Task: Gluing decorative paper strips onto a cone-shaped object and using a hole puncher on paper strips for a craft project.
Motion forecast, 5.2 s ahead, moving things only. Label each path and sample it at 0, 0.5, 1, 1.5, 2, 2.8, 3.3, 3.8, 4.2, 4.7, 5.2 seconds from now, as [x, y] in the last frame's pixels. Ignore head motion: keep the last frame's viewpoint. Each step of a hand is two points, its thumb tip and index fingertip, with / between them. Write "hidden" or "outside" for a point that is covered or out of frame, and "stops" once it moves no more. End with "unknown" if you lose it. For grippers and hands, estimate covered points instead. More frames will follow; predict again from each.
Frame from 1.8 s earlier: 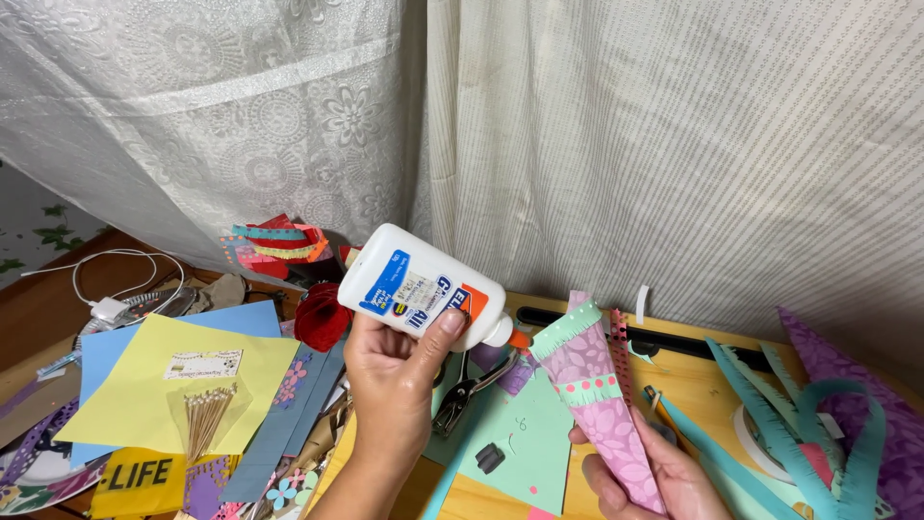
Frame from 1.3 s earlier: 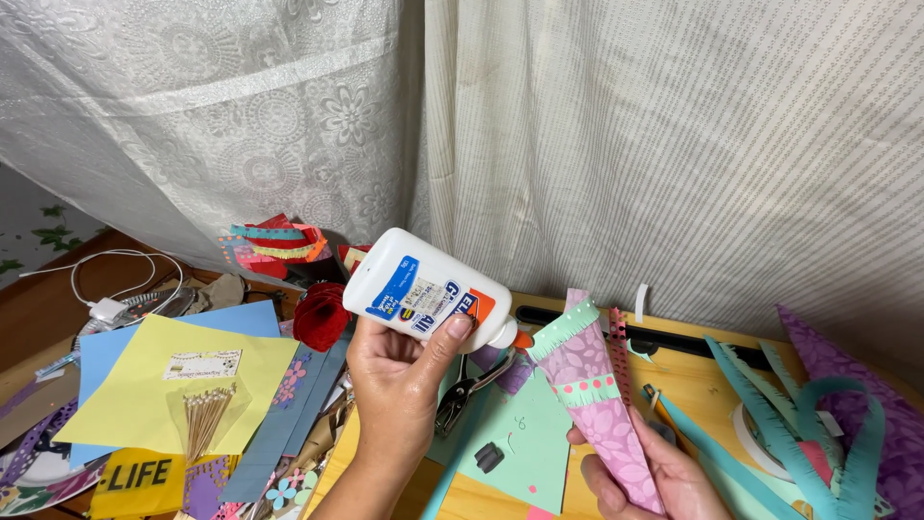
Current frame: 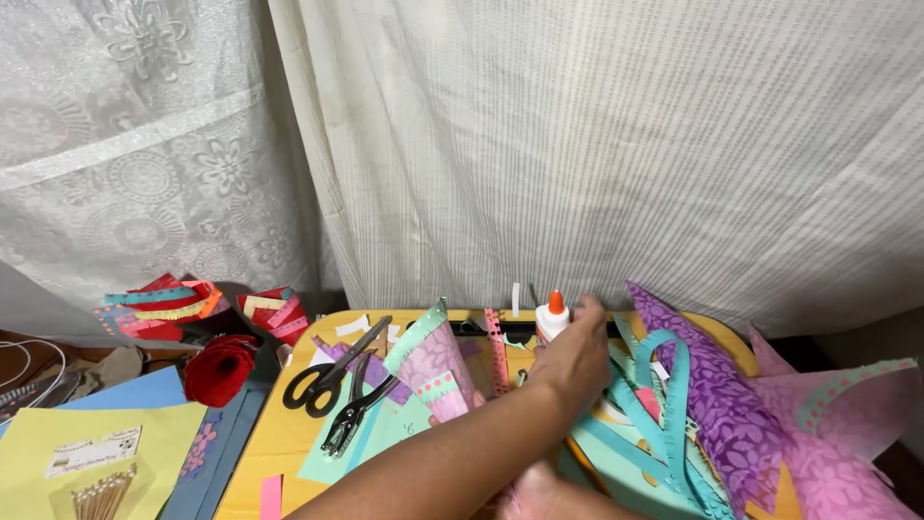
white glue bottle with orange cap: [553, 321] [567, 325] [580, 348] stops
lilac paper cone with mint fringe and pink dots: [454, 388] [443, 367] [510, 335] [533, 329] [507, 359] [486, 378] [493, 362] [499, 370] [496, 375] stops
wooden skewer: hidden hidden hidden [473, 451] [332, 330] [329, 335] [337, 337] [319, 333] [350, 359] [377, 392] [364, 382]
left hand: [538, 354]/[559, 350] [587, 375]/[578, 358] [501, 507]/[482, 510] [496, 453]/[474, 465] [352, 350]/[350, 357] [363, 365]/[351, 365] [367, 371]/[355, 370] [365, 364]/[353, 366] [387, 413]/[385, 398] [402, 450]/[403, 439] [395, 440]/[395, 428]

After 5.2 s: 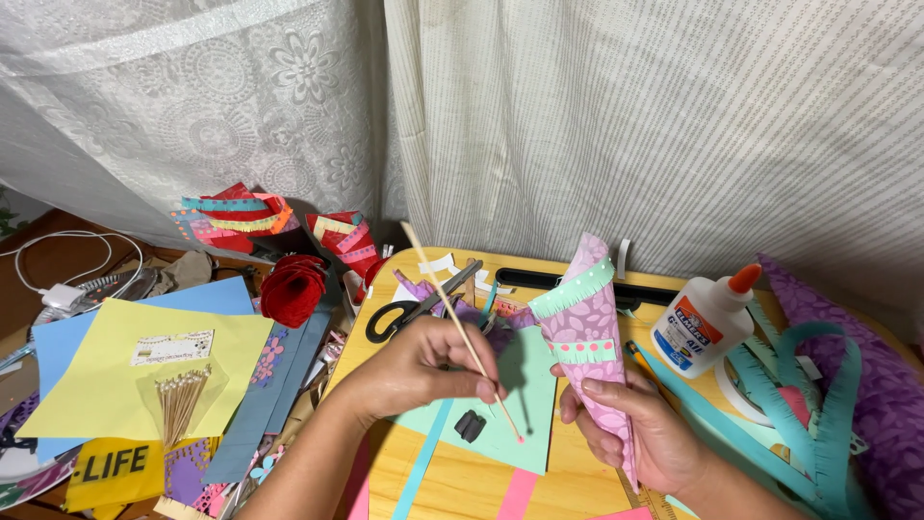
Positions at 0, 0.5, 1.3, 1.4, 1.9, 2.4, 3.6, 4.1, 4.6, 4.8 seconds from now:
lilac paper cone with mint fringe and pink dots: [586, 344] [587, 348] [584, 354] [585, 354] [582, 354] [573, 362] [571, 361] [572, 356] [614, 323] [677, 296]
wooden skewer: [462, 331] [380, 296] [379, 298] [380, 294] [384, 252] [474, 261] [429, 257] [497, 305] [532, 375] [541, 381]
tiny pink paper dot: [520, 439] [528, 326] [527, 319] [528, 320] [534, 327] hidden [520, 340] hidden hidden hidden
left hand: [495, 397]/[494, 384] [466, 321]/[457, 310] [469, 314]/[465, 311] [469, 314]/[463, 306] [416, 286]/[448, 310] [517, 353]/[521, 338] [446, 302]/[479, 295] [443, 344]/[469, 316] [476, 378]/[499, 372] [474, 383]/[496, 381]
right hand: [587, 385]/[556, 373] [590, 393]/[557, 382] [591, 399]/[555, 390] [591, 398]/[555, 389] [590, 400]/[555, 391] [578, 412]/[553, 404] [579, 411]/[565, 405] [569, 415]/[556, 364] [596, 362]/[615, 341] [639, 338]/[663, 279]

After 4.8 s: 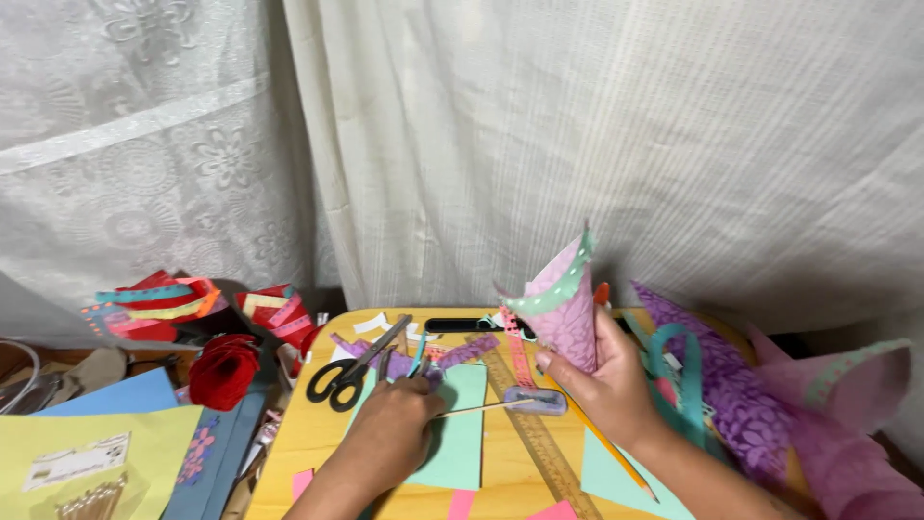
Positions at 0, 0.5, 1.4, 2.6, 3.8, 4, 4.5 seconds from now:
lilac paper cone with mint fringe and pink dots: [563, 315] [756, 282] [852, 240] [917, 364] outside outside outside
tiny pink paper dot: hidden [699, 235] [804, 183] hidden hidden hidden hidden
left hand: [418, 422]/[438, 418] [473, 419]/[486, 402] [633, 458]/[661, 456] outside/[893, 340] [863, 344]/[865, 349] [857, 336]/[874, 352] outside/[889, 386]
right hand: [541, 352]/[552, 303] [699, 334]/[692, 322] [775, 305]/[773, 306] [819, 406]/[819, 337] [831, 400]/[889, 316] [826, 398]/[878, 316] [814, 422]/[841, 376]

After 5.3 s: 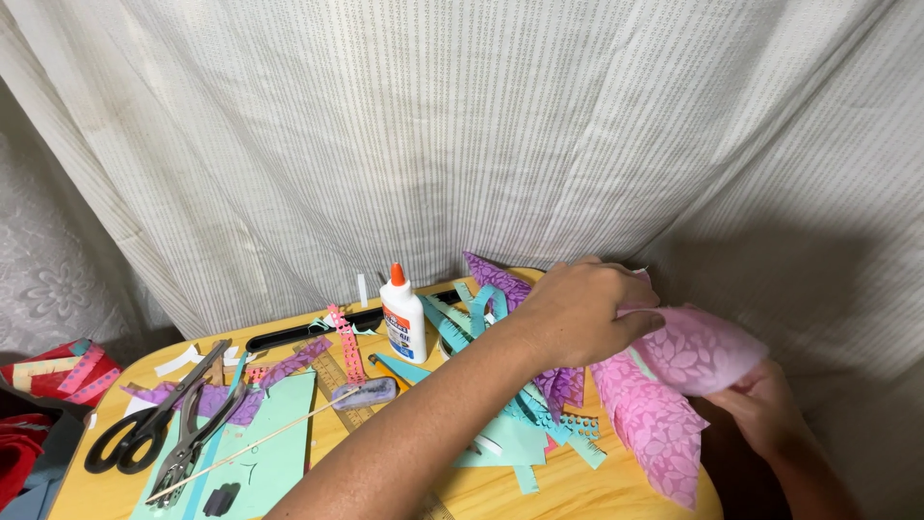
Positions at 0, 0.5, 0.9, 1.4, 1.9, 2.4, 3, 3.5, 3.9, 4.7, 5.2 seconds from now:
lilac paper cone with mint fringe and pink dots: [693, 351] [644, 351] stops
wooden skewer: [253, 446] [253, 446] [253, 446] [253, 446] [253, 446] [243, 435] [212, 444] stops
metal hole punch: [185, 449] [185, 449] [185, 449] [185, 449] [185, 449] [185, 449] [185, 449] [185, 449] [166, 460] outside outside
pink paper strip: outside outside outside outside outside outside outside [315, 517] [320, 509] outside outside
pink paper strip: hidden outside outside outside outside outside outside outside outside [412, 507] [422, 514]
mint green paper sheet: [241, 454] [241, 454] [241, 454] [241, 454] [220, 460] [215, 425] [190, 483] [129, 504] stops
left hand: [662, 318]/[640, 329] [592, 309]/[603, 308] [339, 341]/[383, 343] [251, 385]/[229, 398] outside/[256, 430] [240, 472]/[258, 441] outside/[271, 467] [153, 460]/[172, 430] [209, 470]/[213, 432] [190, 514]/outside [295, 452]/[296, 449]
right hand: [687, 382]/[681, 325] [753, 408]/[759, 358] [715, 425]/[714, 395] [408, 510]/[385, 499] [358, 477]/[310, 467] outside/[294, 519] outside/[352, 515] outside outside outside unknown

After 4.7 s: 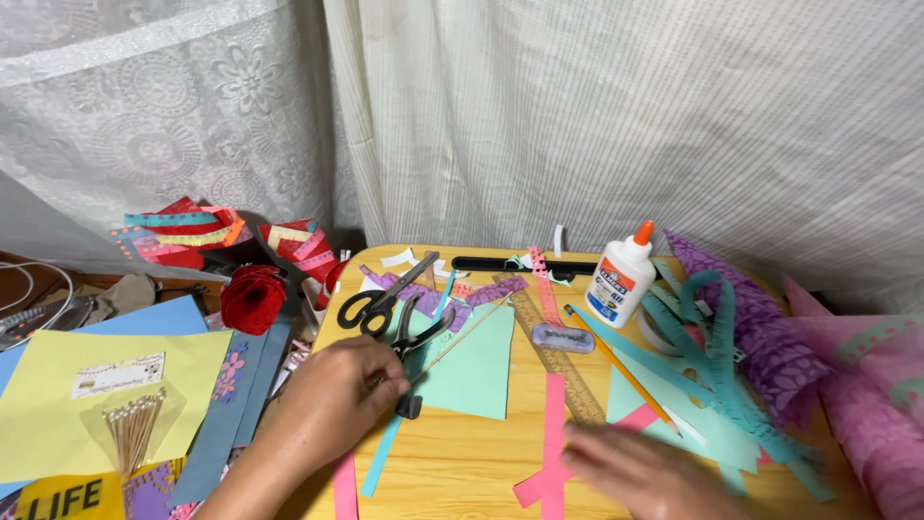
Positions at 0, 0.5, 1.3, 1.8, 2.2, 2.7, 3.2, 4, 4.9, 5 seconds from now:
metal hole punch: [409, 338] [409, 338] [409, 338] [409, 338] [409, 338] [424, 334] [425, 304] [483, 257] [512, 347] [506, 344]
pink paper strip: [554, 441] [554, 441] [570, 331] [526, 355] [492, 359] [507, 357] [542, 316] [568, 393] [501, 281] [488, 292]
pink paper strip: [585, 452] [596, 461] [602, 405] [529, 363] [497, 365] [510, 360] [556, 413] stops
left hand: [403, 385]/[395, 389] [487, 366]/[485, 363] [502, 339]/[511, 345] [537, 367]/[535, 368] [500, 381]/[496, 382] [434, 357]/[422, 352] [438, 290]/[423, 310] [509, 311]/[495, 266] [504, 358]/[547, 373] [520, 370]/[543, 381]

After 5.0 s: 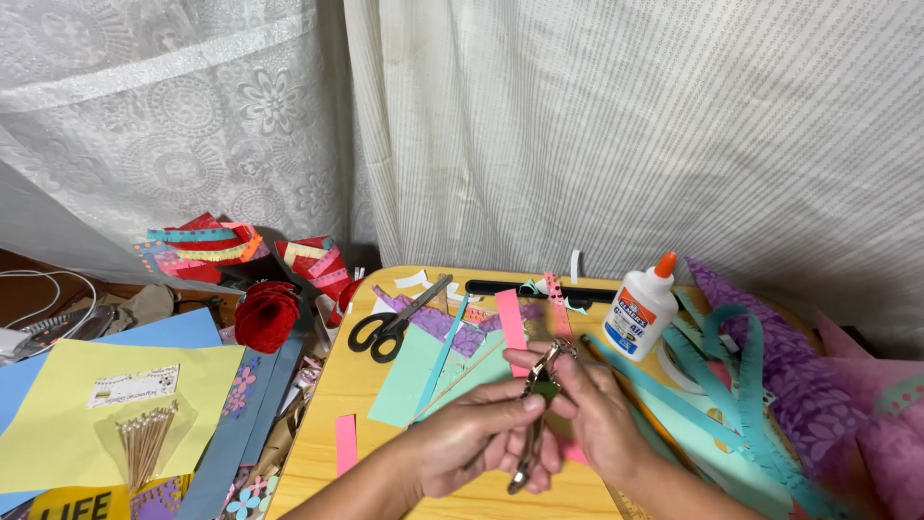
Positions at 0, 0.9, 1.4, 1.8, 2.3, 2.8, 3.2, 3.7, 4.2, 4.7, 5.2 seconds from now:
metal hole punch: [536, 397] [480, 343] [485, 346] [489, 346] [488, 346] [487, 347] [485, 350] [483, 351] [488, 359] stops
pink paper strip: [513, 329] [569, 394] [571, 403] [567, 406] [566, 406] [564, 406] [563, 407] [561, 407] [558, 412] [564, 413] [568, 415]
left hand: [541, 405]/[564, 416] [476, 362]/[482, 326] [481, 365]/[488, 323] [483, 366]/[487, 327] [485, 370]/[483, 331] [487, 370]/[478, 342] [491, 377]/[479, 367] [491, 379]/[464, 390] [495, 386]/[467, 403] stops
right hand: [564, 357]/[524, 349] [544, 365]/[534, 342] [543, 375]/[533, 350] [539, 378]/[532, 358] [541, 382]/[534, 348] [540, 384]/[536, 346] [539, 385]/[535, 346] [536, 384]/[533, 338] [544, 364]/[529, 370] [543, 373]/[544, 390] [542, 374]/[549, 391]

